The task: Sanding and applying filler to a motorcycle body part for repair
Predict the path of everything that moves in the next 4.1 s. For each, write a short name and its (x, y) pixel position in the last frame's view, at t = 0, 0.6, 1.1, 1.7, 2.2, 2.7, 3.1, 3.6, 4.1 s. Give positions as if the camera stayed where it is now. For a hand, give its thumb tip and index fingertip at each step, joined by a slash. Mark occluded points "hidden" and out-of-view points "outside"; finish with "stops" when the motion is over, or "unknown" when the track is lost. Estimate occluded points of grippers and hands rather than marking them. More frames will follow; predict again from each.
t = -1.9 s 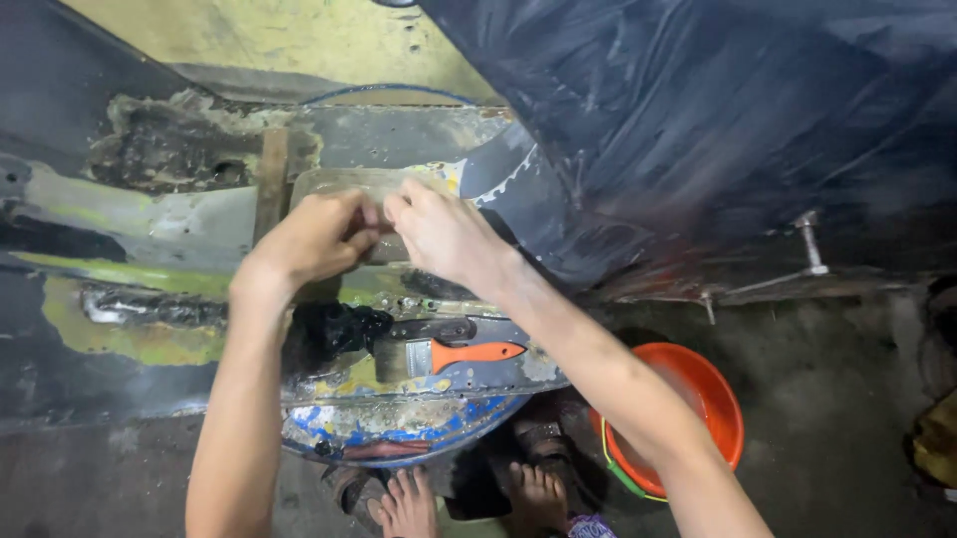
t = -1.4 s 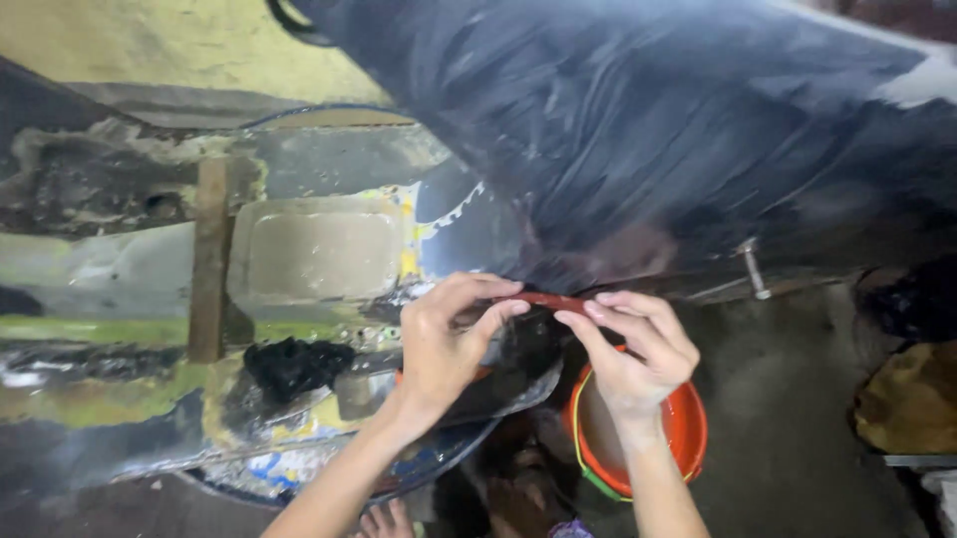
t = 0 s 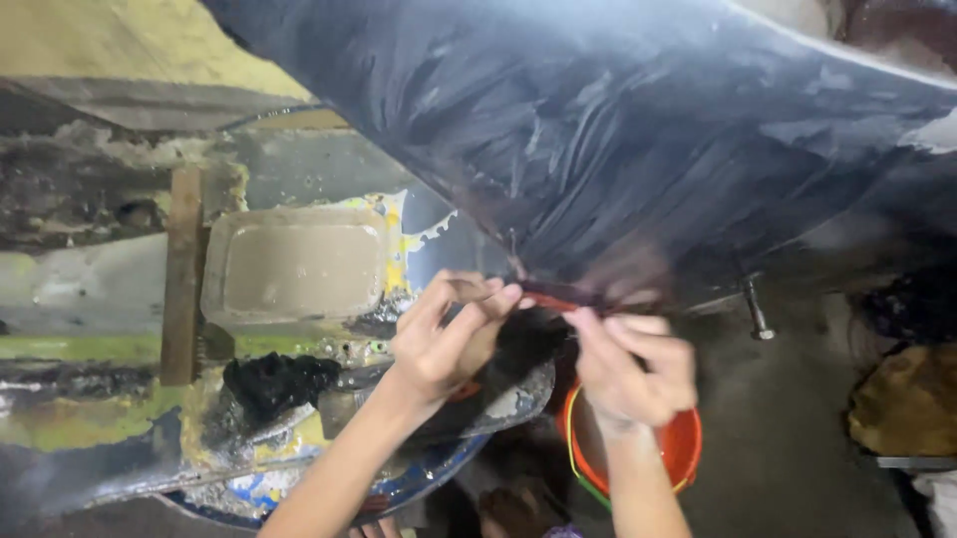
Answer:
rolled reddish-brown sandpaper: (553, 302) (540, 313) (527, 317) (592, 277) (553, 301) (553, 284) (563, 272) (579, 202) (541, 93)
left hand: (508, 289)/(515, 297) (497, 305)/(500, 305) (500, 314)/(495, 320) (533, 266)/(536, 276) (513, 287)/(507, 300) (505, 273)/(498, 290) (513, 257)/(497, 288) (495, 198)/(510, 195) (482, 103)/(449, 104)
right hand: (578, 305)/(582, 321) (561, 320)/(586, 332) (550, 317)/(556, 322) (638, 266)/(644, 288) (585, 306)/(586, 314) (598, 288)/(600, 301) (617, 274)/(613, 286) (657, 199)/(661, 209) (619, 91)/(661, 74)

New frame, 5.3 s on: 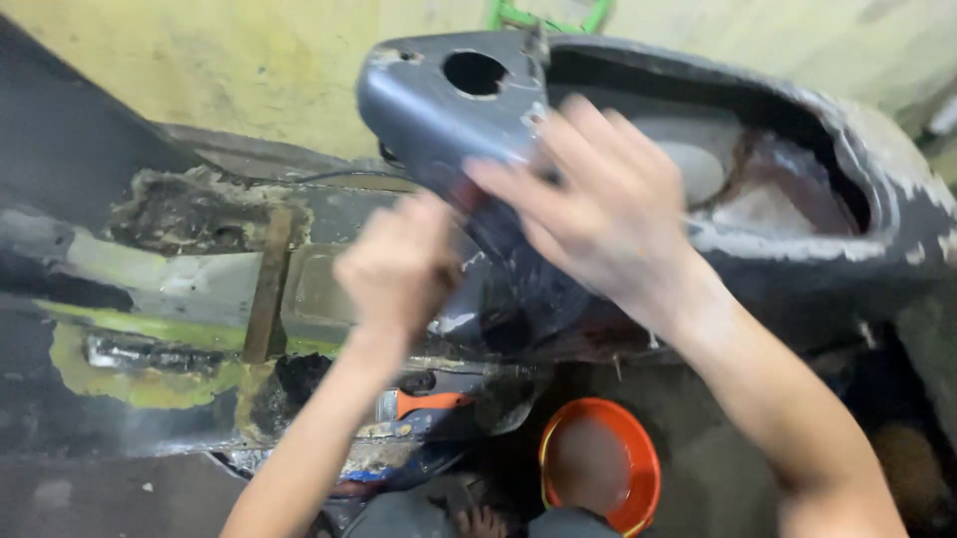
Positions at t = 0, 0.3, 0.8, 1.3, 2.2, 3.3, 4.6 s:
rolled reddish-brown sandpaper: (470, 194) (499, 221) (579, 275) (655, 271) (675, 302) (904, 280) (839, 308)
left hand: (436, 231)/(436, 200) (480, 242)/(479, 221) (524, 268)/(521, 271) (605, 265)/(593, 269) (567, 231)/(563, 167) (548, 235)/(547, 178) (546, 236)/(546, 176)
right hand: (523, 157)/(476, 152) (545, 179)/(502, 178) (628, 267)/(622, 288) (696, 272)/(684, 277) (673, 303)/(685, 309) (880, 292)/(907, 280) (815, 313)/(851, 303)

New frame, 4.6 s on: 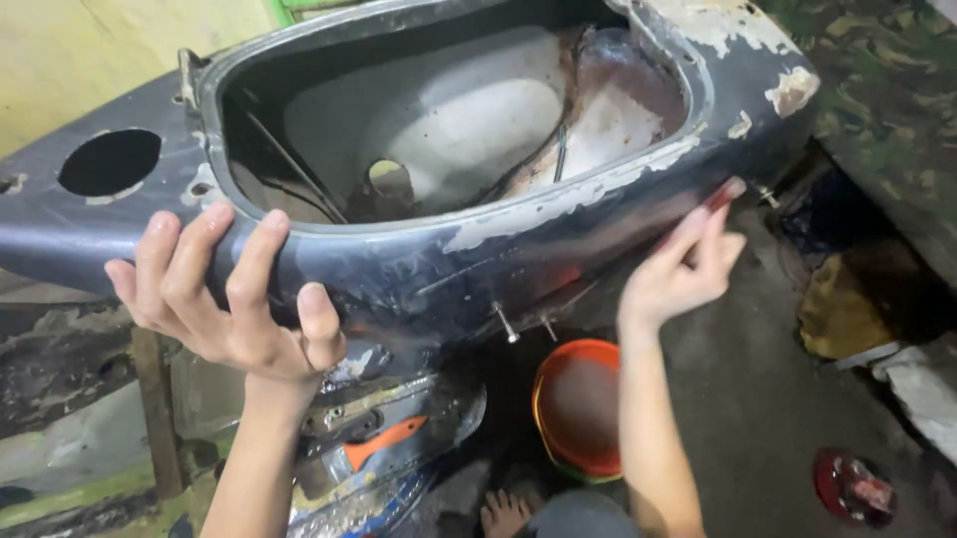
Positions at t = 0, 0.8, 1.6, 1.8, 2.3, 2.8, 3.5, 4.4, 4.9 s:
rolled reddish-brown sandpaper: (719, 199) (547, 267) (398, 296) (398, 275) (302, 317) (218, 286) (384, 360) (434, 369) (435, 373)
left hand: (313, 288)/(285, 215) (316, 287)/(283, 211) (276, 306)/(284, 235) (244, 322)/(265, 290) (241, 358)/(243, 374) (186, 300)/(229, 342) (359, 361)/(373, 376) (407, 379)/(425, 379) (418, 382)/(429, 380)
right hand: (698, 214)/(730, 189) (557, 261)/(552, 259) (423, 289)/(422, 304) (432, 270)/(414, 288) (330, 315)/(321, 323) (226, 293)/(217, 293) (398, 357)/(402, 358) (461, 371)/(452, 379) (459, 372)/(450, 381)

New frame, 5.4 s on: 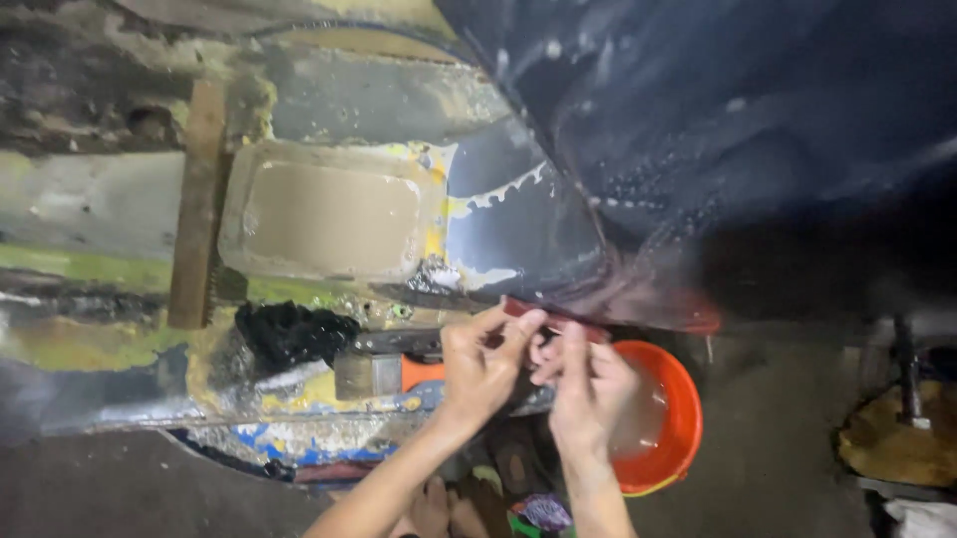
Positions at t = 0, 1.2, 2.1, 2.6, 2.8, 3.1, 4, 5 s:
rolled reddish-brown sandpaper: (555, 320) (616, 314) (669, 329) (845, 370) (554, 346) (547, 321) outside (666, 306)
left hand: (536, 319)/(543, 323) (595, 307)/(592, 328) (642, 316)/(622, 362) (829, 393)/(826, 332) (530, 353)/(536, 359) (526, 317)/(531, 342) (928, 297)/(862, 293) (639, 287)/(632, 339)
right hand: (573, 334)/(549, 355) (643, 329)/(611, 326) (717, 337)/(633, 378) (811, 393)/(885, 418) (577, 362)/(546, 367) (571, 326)/(538, 352) (903, 404)/(936, 363) (710, 314)/(631, 357)

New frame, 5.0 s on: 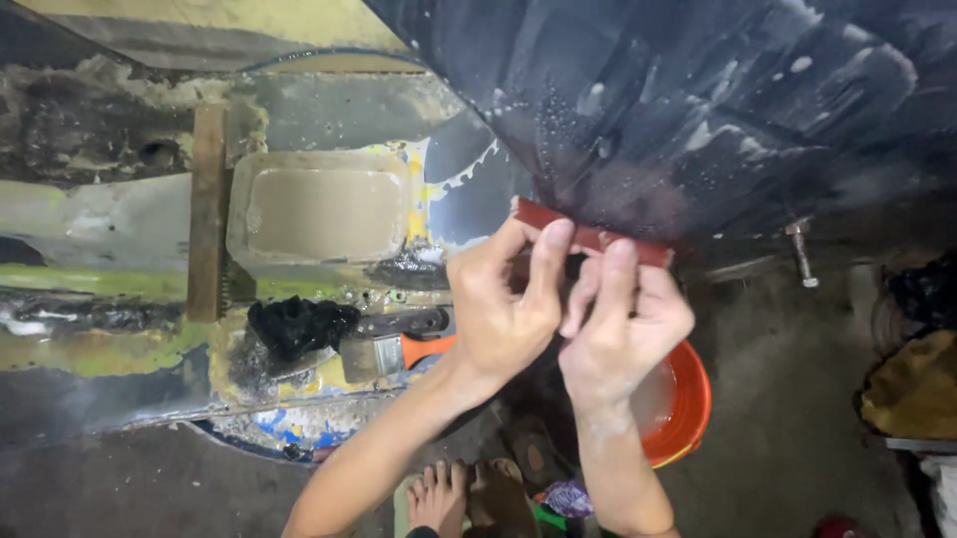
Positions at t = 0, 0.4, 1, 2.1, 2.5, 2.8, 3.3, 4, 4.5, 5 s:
rolled reddish-brown sandpaper: (592, 238) (789, 119) (525, 285) (594, 298) (538, 291) (556, 285) (694, 212) (524, 298) (593, 260) (838, 96)
left hand: (561, 219)/(566, 266) (745, 137)/(734, 120) (516, 282)/(524, 306) (564, 304)/(568, 312) (526, 293)/(525, 323) (550, 278)/(545, 319) (669, 222)/(664, 237) (509, 297)/(512, 343) (573, 250)/(578, 296) (673, 245)/(691, 208)
right hand: (631, 242)/(577, 291) (698, 331)/(841, 162) (550, 292)/(525, 298) (627, 318)/(602, 341) (561, 297)/(534, 314) (583, 293)/(550, 326) (718, 245)/(752, 255) (550, 303)/(527, 324) (627, 269)/(584, 287) (843, 232)/(805, 202)

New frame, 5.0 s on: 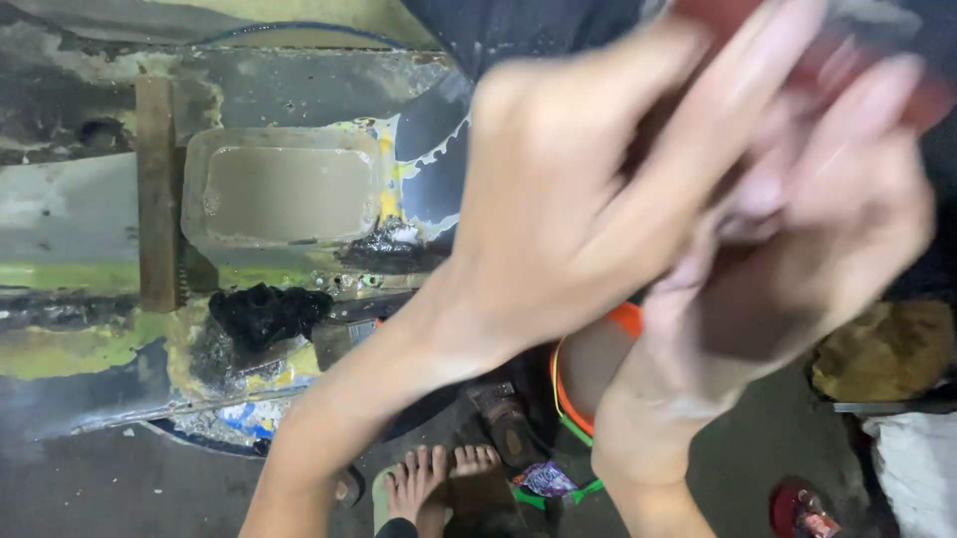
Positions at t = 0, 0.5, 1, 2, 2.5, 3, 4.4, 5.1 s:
rolled reddish-brown sandpaper: (822, 57) (574, 287) (452, 306) (600, 262) (554, 262) (536, 282) (741, 233) (753, 205)
left hand: (655, 216)/(673, 177) (463, 308)/(451, 314) (461, 313)/(440, 314) (458, 311)/(445, 306) (458, 311)/(444, 309) stops
right hand: (824, 200)/(786, 171) (576, 296)/(582, 287) (460, 315)/(453, 312) (607, 262)/(607, 266) (540, 247)/(563, 267) (517, 262)/(538, 284) (746, 249)/(693, 258) (743, 214)/(666, 258)

